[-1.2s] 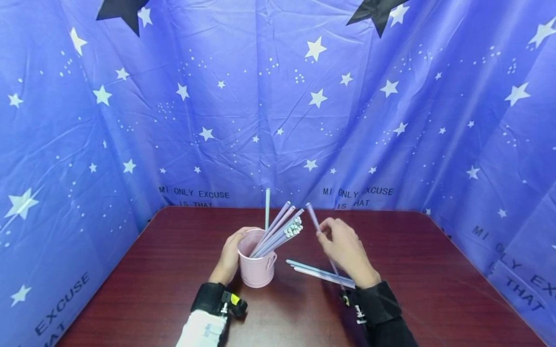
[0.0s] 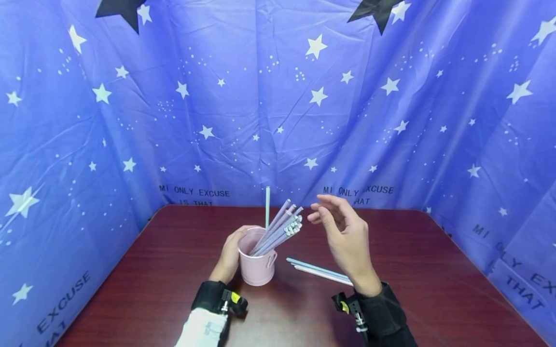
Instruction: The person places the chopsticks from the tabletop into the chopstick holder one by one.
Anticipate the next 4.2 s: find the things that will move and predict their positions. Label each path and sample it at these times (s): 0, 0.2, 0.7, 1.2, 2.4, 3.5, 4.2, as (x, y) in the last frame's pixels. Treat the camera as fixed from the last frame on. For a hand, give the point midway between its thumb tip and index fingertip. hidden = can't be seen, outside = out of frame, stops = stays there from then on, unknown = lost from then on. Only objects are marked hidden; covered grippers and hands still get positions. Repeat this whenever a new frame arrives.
light blue chopstick: (332, 273) (332, 273) (332, 273) (310, 266) (326, 205) hidden hidden
right hand: (322, 204) (320, 211) (317, 268) (320, 269) (332, 203) (311, 244) (316, 278)

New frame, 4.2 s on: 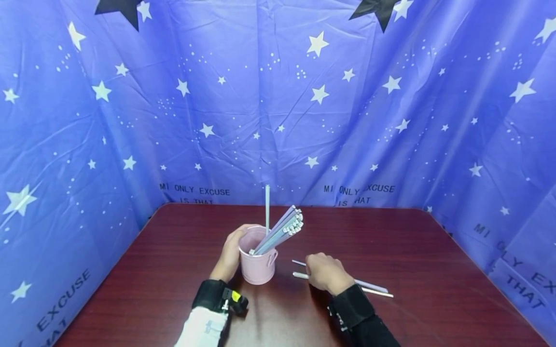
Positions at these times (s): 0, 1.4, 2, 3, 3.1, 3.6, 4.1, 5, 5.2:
white chopstick: (334, 282) (304, 213) hidden hidden hidden hidden hidden hidden hidden
lavender chopstick: (356, 281) (356, 281) (356, 281) (356, 281) (339, 272) (333, 243) (338, 192) hidden hidden
right hand: (316, 277) (334, 202) (319, 219) (374, 281) (374, 279) (351, 240) (361, 194) (319, 215) (305, 241)

